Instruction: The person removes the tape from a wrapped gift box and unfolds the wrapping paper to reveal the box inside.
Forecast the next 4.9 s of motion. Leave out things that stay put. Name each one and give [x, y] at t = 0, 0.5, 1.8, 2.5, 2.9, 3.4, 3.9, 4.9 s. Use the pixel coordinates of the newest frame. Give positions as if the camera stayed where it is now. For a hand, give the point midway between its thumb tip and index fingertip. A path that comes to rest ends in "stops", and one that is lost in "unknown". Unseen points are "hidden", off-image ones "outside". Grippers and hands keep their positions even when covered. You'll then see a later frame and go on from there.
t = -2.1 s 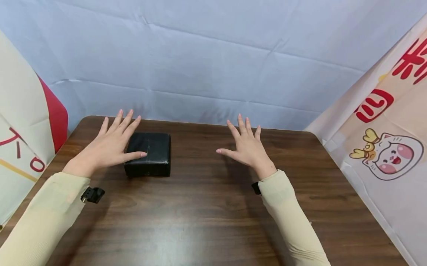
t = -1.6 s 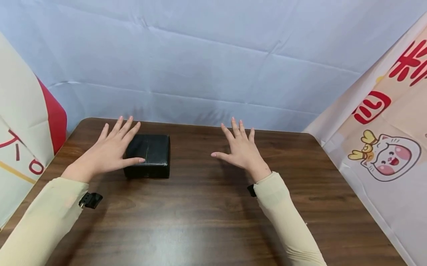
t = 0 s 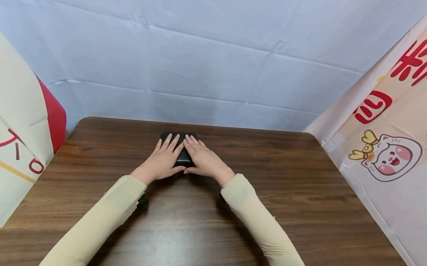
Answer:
gift box wrapped in black paper: [179, 151] [188, 152] [195, 155] [194, 153] [191, 153] [193, 153] [193, 155] [193, 172]
right hand: [188, 156] [200, 157] [206, 155] [206, 154] [203, 154] [204, 152] stops

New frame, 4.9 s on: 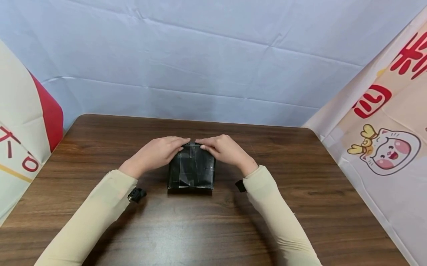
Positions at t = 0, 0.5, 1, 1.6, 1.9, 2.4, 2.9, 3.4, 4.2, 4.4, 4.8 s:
left hand: [190, 144] [191, 144] [192, 141] [191, 143] [195, 152] unknown
right hand: [203, 144] [202, 150] [202, 155] [202, 155] [202, 155] [197, 150] [196, 149] [198, 143] [198, 141] [199, 136] [198, 135]

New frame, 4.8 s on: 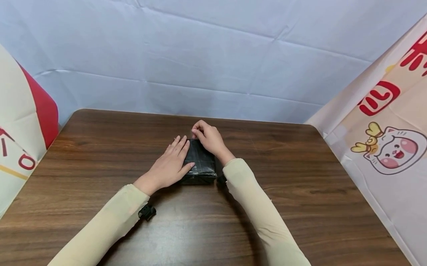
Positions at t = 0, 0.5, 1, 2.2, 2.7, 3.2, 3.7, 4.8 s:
right hand: [198, 131] [198, 128] [198, 126] [198, 125] [201, 128] [199, 122] [206, 125] [199, 164]

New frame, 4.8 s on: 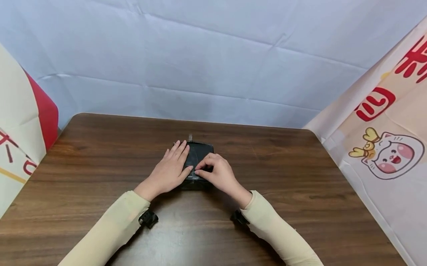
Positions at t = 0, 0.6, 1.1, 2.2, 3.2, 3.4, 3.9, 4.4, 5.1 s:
right hand: [200, 171] [202, 174] [201, 174] [205, 178] [202, 180] [203, 182] [203, 193] [204, 200] [203, 217]

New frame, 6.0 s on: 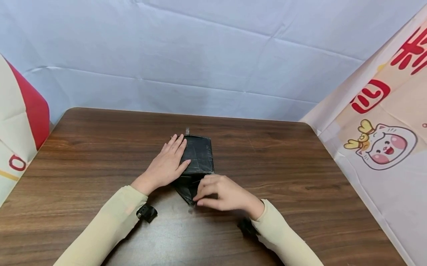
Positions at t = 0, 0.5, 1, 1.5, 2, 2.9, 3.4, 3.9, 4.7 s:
left hand: [193, 150] [194, 151] [189, 149] [193, 150] [196, 146] [201, 150] [207, 156] unknown
right hand: [201, 201] [199, 149] [200, 151] [203, 154] [203, 169] unknown

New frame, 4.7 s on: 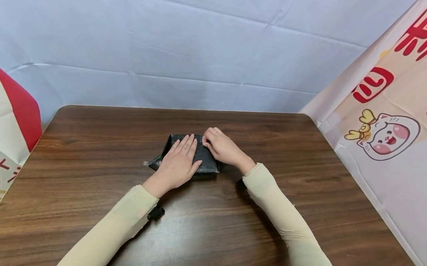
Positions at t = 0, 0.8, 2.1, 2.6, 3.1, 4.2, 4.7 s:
right hand: [209, 144] [208, 137] [206, 137] [206, 134] [209, 132] [213, 148] [216, 174]

